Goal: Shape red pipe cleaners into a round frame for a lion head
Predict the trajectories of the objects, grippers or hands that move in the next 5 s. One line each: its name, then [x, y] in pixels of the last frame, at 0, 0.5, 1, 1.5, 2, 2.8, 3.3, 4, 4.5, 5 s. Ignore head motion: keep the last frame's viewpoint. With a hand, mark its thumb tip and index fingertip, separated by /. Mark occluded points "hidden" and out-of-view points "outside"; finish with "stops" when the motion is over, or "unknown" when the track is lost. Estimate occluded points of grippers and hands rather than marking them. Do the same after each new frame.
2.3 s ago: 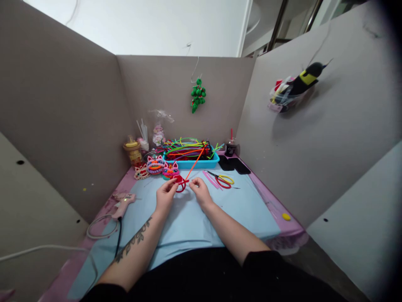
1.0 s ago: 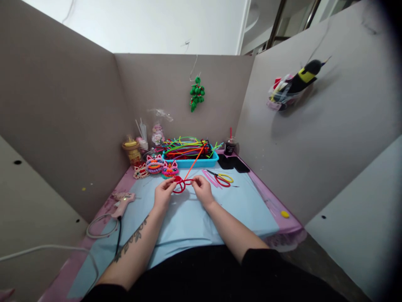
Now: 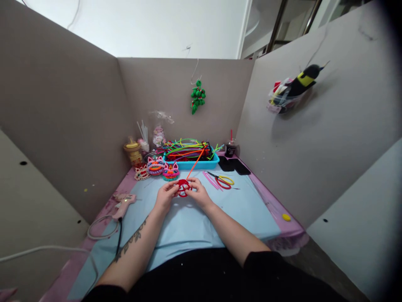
left hand: [180, 186]/[179, 182] [179, 186]/[178, 181] [181, 187]/[180, 179] [182, 188]/[182, 180] [183, 188]/[180, 182] [182, 187]/[180, 182] [183, 187]/[181, 183] [185, 192]/[185, 188] [183, 190]/[182, 180] [182, 186]/[180, 180]

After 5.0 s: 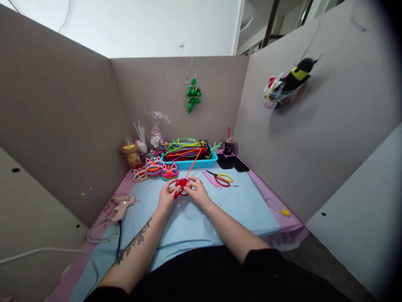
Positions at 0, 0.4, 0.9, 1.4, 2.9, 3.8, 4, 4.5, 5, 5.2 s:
right hand: [186, 187]/[186, 188] [173, 206]/[170, 202] [197, 175]/[199, 176] [186, 183]/[187, 186] [184, 185]/[183, 184] [184, 186]/[184, 188] [184, 186]/[184, 188] [184, 186]/[183, 185] [184, 186]/[184, 187] [185, 186]/[186, 188]

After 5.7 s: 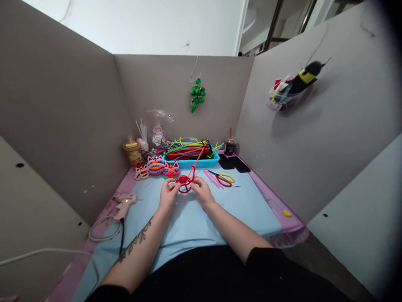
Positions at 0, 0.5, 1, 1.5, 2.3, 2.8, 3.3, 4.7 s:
left hand: [181, 184]/[175, 181] [184, 186]/[180, 182] [182, 185]/[178, 183] [184, 186]/[177, 181] [186, 187]/[185, 181] [182, 185]/[179, 179] [182, 184]/[179, 179] [186, 186]/[184, 180]
right hand: [191, 184]/[191, 182] [191, 183]/[190, 184] [191, 183]/[189, 180] [187, 186]/[188, 187] [188, 185]/[188, 186] [197, 181]/[197, 174] [197, 181]/[195, 182] [188, 186]/[187, 189]

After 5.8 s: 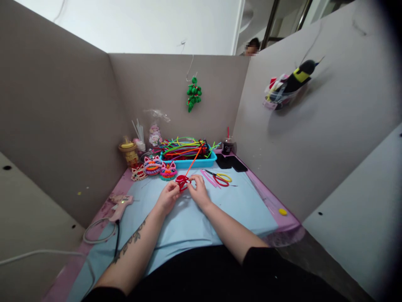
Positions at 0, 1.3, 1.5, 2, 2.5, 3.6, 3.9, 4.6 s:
left hand: [181, 187]/[177, 189] [177, 183]/[171, 175] [176, 183]/[170, 175] [175, 183]/[170, 176] [179, 184]/[177, 180] [179, 185]/[177, 180] [180, 185]/[178, 180] [180, 185]/[174, 176]
right hand: [188, 184]/[187, 181] [179, 193]/[178, 192] [178, 194]/[177, 194] [185, 191]/[179, 186] [185, 188]/[183, 189] [182, 188]/[184, 190] [181, 188]/[179, 186] [183, 186]/[184, 185]

